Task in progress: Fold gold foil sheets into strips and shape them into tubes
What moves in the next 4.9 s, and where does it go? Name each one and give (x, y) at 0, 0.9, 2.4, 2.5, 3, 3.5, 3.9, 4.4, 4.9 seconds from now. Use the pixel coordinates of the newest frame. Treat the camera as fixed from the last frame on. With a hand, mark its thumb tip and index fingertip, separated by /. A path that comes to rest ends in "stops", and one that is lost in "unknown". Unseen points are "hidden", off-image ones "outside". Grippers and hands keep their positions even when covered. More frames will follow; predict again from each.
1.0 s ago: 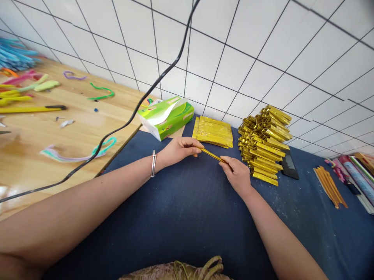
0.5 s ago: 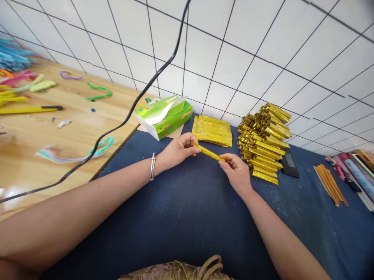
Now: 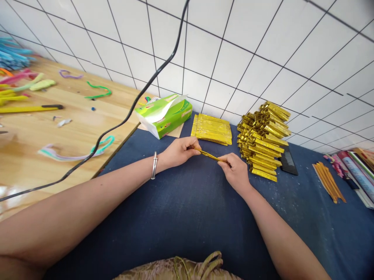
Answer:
folded gold foil strip: (209, 156) (207, 163) (208, 160) (209, 161) (208, 157) (209, 156) (209, 155) (207, 157) (208, 160)
left hand: (199, 152)/(197, 152) (206, 162)/(206, 164) (199, 157)/(204, 159) (199, 156)/(202, 158) (200, 152)/(205, 146) (200, 154)/(202, 152) (197, 152)/(198, 151) (195, 153)/(195, 152) (200, 158)/(200, 158)
right hand: (221, 163)/(218, 162) (210, 166)/(207, 166) (218, 165)/(211, 160) (219, 164)/(213, 160) (222, 162)/(216, 156) (222, 161)/(217, 156) (222, 161)/(219, 159) (221, 162)/(221, 165) (219, 164)/(218, 166)

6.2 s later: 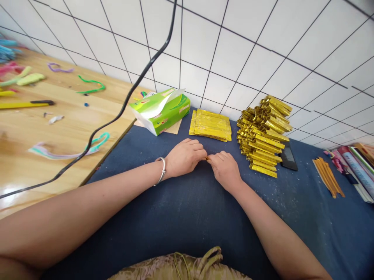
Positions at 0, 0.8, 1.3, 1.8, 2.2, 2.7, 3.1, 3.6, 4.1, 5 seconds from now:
folded gold foil strip: (207, 159) (207, 154) (208, 149) (208, 151) (210, 159) (208, 165) (208, 158) (208, 154) (206, 153) (208, 159)
left hand: (203, 157)/(203, 160) (199, 151)/(202, 151) (196, 145)/(197, 145) (198, 149)/(197, 148) (204, 157)/(200, 158) (206, 163)/(204, 166) (201, 156)/(203, 158) (196, 148)/(201, 149) (194, 148)/(193, 147) (202, 157)/(200, 157)
right hand: (210, 161)/(210, 162) (216, 160)/(214, 157) (221, 157)/(219, 155) (220, 159)/(220, 161) (212, 163)/(213, 156) (211, 166)/(211, 168) (215, 163)/(212, 162) (219, 160)/(214, 156) (216, 162)/(223, 165) (214, 165)/(221, 167)

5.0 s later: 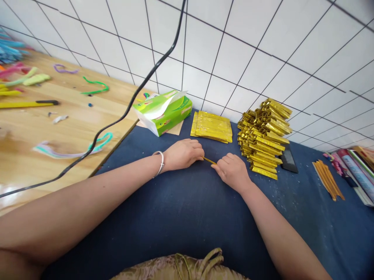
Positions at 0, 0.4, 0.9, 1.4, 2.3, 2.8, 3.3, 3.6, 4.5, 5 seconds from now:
folded gold foil strip: (209, 160) (209, 164) (209, 164) (210, 159) (210, 152) (211, 149) (210, 151) (210, 158) (210, 163) (210, 159)
left hand: (203, 158)/(201, 158) (205, 165)/(203, 167) (204, 162)/(205, 163) (204, 156)/(206, 156) (202, 148)/(203, 147) (202, 146)/(204, 141) (202, 149)/(202, 148) (205, 157)/(207, 158) (207, 163)/(206, 164) (204, 156)/(204, 157)
right hand: (215, 166)/(222, 169) (210, 166)/(211, 167) (211, 165)/(212, 166) (215, 164)/(215, 162) (221, 160)/(218, 154) (223, 159)/(220, 150) (221, 159)/(217, 152) (214, 163)/(210, 159) (211, 166)/(211, 167) (216, 164)/(215, 164)

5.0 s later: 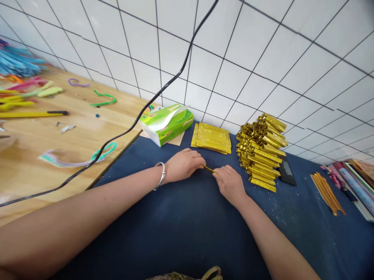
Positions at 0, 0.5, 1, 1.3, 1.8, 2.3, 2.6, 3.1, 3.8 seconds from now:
left hand: (203, 167)/(203, 168) (199, 160)/(200, 162) (199, 157)/(199, 156) (199, 157)/(200, 157) (203, 163)/(203, 166) (205, 170)/(202, 172) (203, 165)/(199, 167) (206, 170)/(206, 170) (202, 170)/(205, 166)
right hand: (215, 175)/(214, 175) (218, 173)/(213, 167) (221, 171)/(213, 168) (221, 172)/(213, 170) (221, 171)/(213, 168) (217, 174)/(211, 169) (228, 166)/(222, 162) (211, 176)/(210, 167) (216, 172)/(211, 170)

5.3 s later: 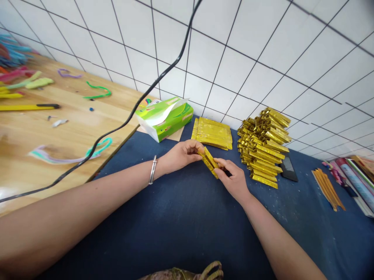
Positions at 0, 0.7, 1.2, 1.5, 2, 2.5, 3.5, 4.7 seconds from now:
folded gold foil strip: (210, 162) (214, 164) (213, 162) (214, 164) (215, 163) (214, 166) (216, 157) (220, 163)
left hand: (204, 158)/(203, 153) (208, 162)/(206, 157) (209, 162)/(208, 154) (209, 163)/(207, 154) (209, 164)/(208, 156) (210, 162)/(206, 154) (209, 162)/(203, 159) (211, 175)/(210, 172)
right hand: (218, 170)/(215, 160) (217, 172)/(215, 159) (218, 172)/(221, 155) (217, 172)/(215, 158) (219, 171)/(217, 158) (222, 169)/(216, 161) (226, 163)/(225, 160) (218, 173)/(227, 152)

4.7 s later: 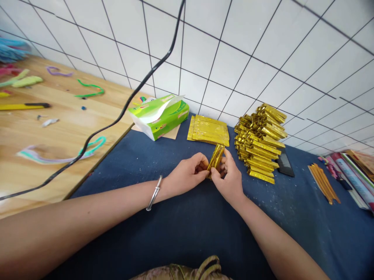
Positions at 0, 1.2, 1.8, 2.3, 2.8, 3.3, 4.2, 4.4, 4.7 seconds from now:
folded gold foil strip: (216, 160) (209, 164) (208, 165) (208, 164) (208, 166) (207, 165) (206, 157) stops
left hand: (207, 172)/(206, 169) (205, 162)/(205, 152) (204, 161)/(205, 150) (205, 162)/(205, 152) (205, 160)/(205, 151) (205, 161)/(206, 153) (205, 163)/(200, 159) stops
right hand: (215, 170)/(223, 149) (213, 172)/(214, 155) (213, 173)/(214, 156) (213, 173)/(213, 156) (212, 174)/(211, 156) (214, 173)/(209, 159) (221, 163)/(221, 159) (221, 162)/(223, 157) (220, 161)/(220, 160)

